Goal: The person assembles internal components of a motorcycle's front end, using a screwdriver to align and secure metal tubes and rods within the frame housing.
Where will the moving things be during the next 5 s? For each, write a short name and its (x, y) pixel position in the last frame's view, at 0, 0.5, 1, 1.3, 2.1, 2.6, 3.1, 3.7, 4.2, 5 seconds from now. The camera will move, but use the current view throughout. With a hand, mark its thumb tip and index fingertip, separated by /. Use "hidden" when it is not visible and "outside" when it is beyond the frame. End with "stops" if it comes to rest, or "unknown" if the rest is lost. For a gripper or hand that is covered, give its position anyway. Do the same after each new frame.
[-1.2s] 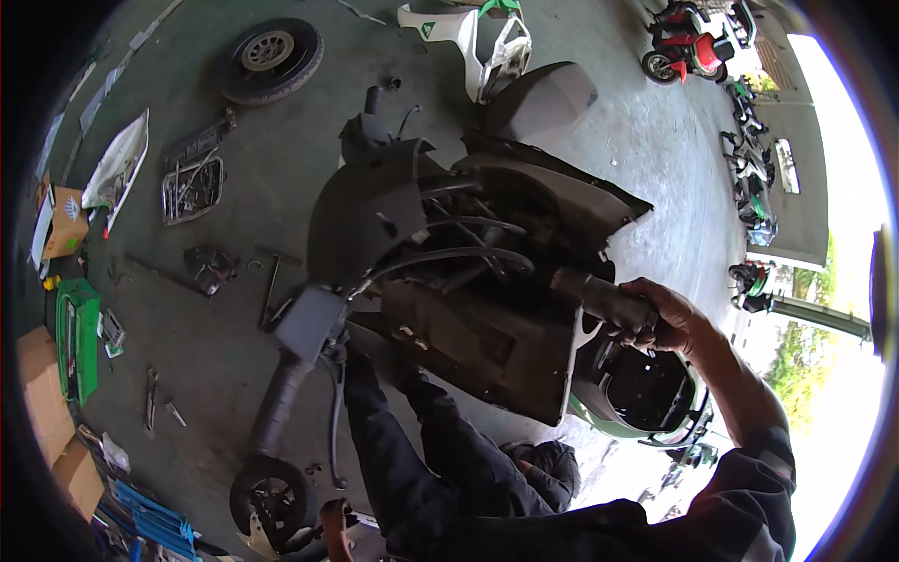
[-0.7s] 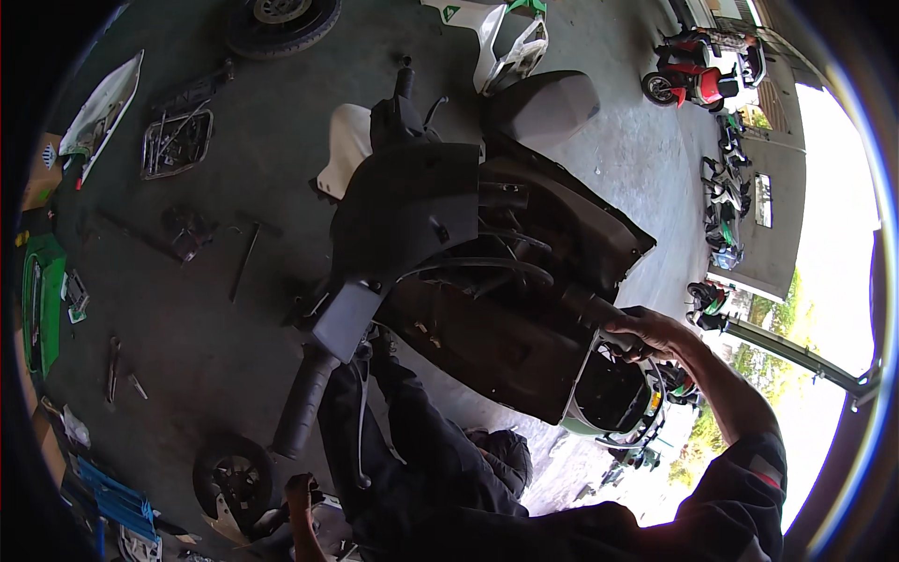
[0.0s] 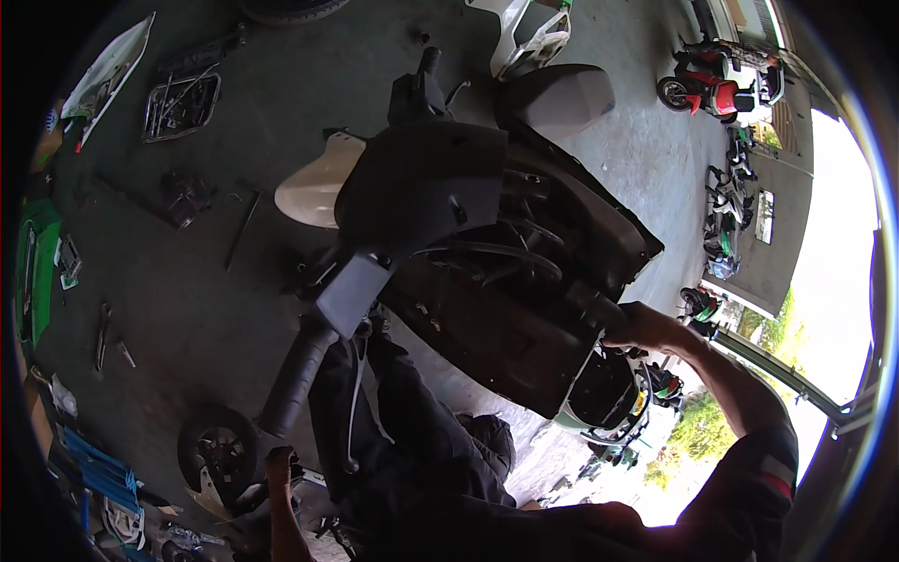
dark metal steering stem tube: (601, 311) (615, 316) (600, 300) (597, 303) (582, 294) (597, 277) (578, 281) (597, 302) (608, 313) (626, 316)
left hand: (288, 448)/(291, 449) (293, 429)/(294, 428) (269, 408)/(261, 396) (251, 408)/(248, 397) (450, 331)/(426, 307) (611, 278)/(597, 260) (587, 279)/(577, 260) (611, 290)/(588, 283) (632, 341)/(606, 312) (631, 301)/(610, 302)
right hand: (606, 344)/(608, 338) (632, 321)/(628, 328) (617, 307)/(612, 300) (619, 305)/(608, 301) (588, 290)/(586, 276) (576, 283)/(582, 265) (567, 288)/(570, 271) (582, 301)/(585, 281) (588, 329)/(574, 304) (616, 334)/(602, 320)

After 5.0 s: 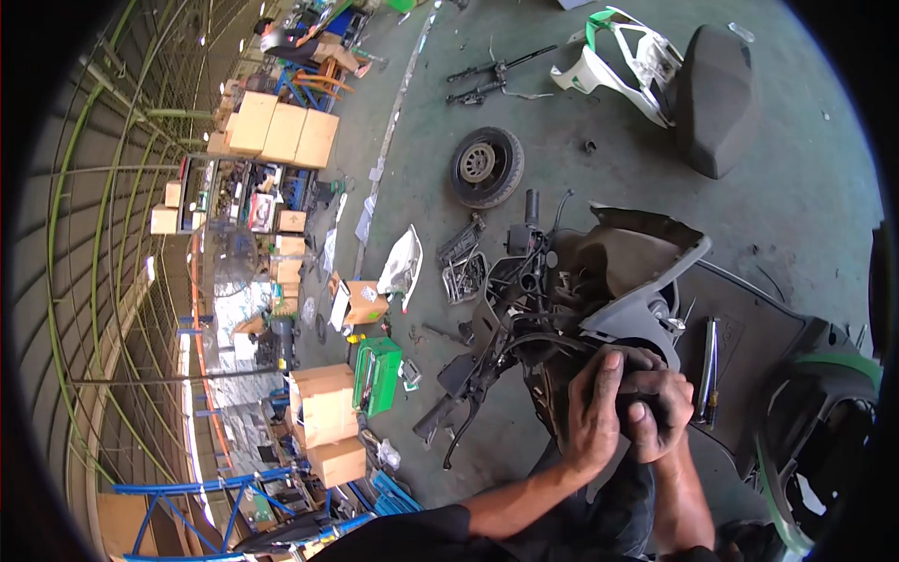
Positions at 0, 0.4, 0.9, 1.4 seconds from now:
dark metal steering stem tube: (635, 382) (668, 389) (660, 398) (603, 375)
left hand: (614, 361)/(644, 367) (696, 399)/(702, 377) (671, 424)/(692, 381) (579, 391)/(596, 354)
right hand: (633, 409)/(629, 392) (670, 401)/(676, 382) (639, 412)/(644, 397) (596, 408)/(594, 401)

